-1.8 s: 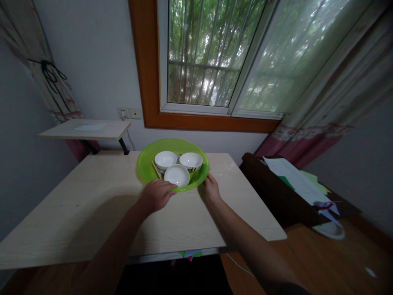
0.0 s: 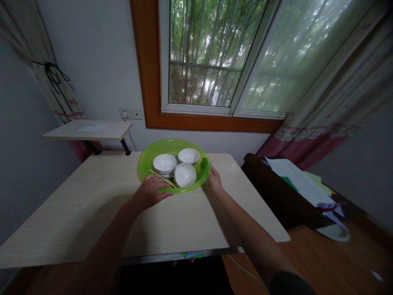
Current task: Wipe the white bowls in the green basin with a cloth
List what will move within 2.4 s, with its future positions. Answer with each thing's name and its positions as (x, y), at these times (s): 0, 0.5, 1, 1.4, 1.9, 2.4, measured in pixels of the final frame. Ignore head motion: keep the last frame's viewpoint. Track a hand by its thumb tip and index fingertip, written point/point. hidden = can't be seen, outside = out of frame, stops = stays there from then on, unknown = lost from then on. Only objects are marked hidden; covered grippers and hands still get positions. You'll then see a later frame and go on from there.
small blue-grey cloth: (205, 166) (203, 184) (203, 178) (203, 173) (205, 168) (203, 177)
left hand: (173, 194)/(171, 189) (179, 193)/(176, 189) (180, 193)/(181, 188) stops
right hand: (202, 166)/(201, 163) (202, 182)/(200, 176) unknown

